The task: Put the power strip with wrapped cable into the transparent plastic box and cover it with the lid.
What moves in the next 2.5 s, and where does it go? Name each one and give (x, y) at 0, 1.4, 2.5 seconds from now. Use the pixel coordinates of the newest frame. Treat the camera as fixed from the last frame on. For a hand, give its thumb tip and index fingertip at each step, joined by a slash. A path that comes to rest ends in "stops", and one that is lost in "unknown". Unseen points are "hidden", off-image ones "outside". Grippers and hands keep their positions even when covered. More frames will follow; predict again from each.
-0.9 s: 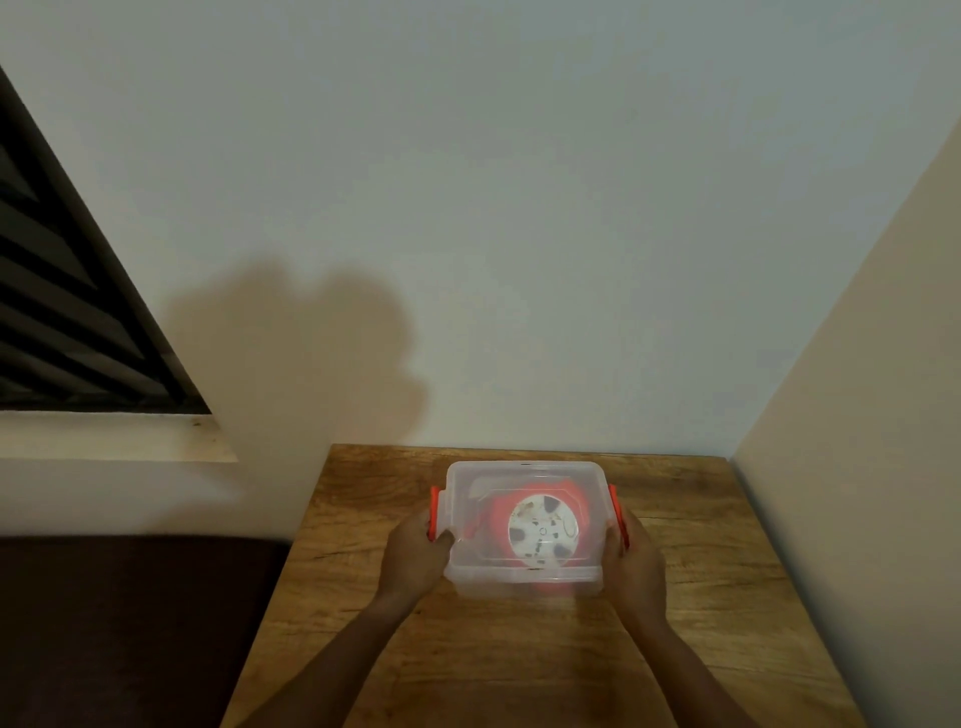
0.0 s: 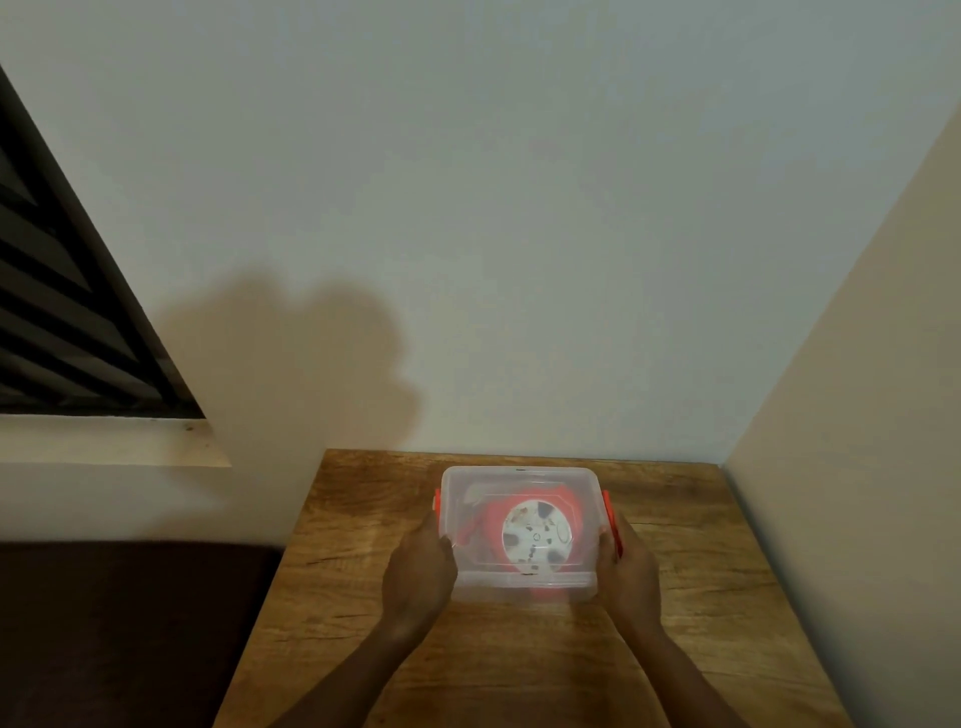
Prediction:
clear lidded plastic box with red power strip inside: (522, 531) (673, 468) (700, 476)
left hand: (446, 533)/(447, 515) (607, 464)/(605, 441) (634, 476)/(620, 461)
right hand: (602, 523)/(599, 512) (771, 470)/(768, 440) (786, 477)/(778, 466)

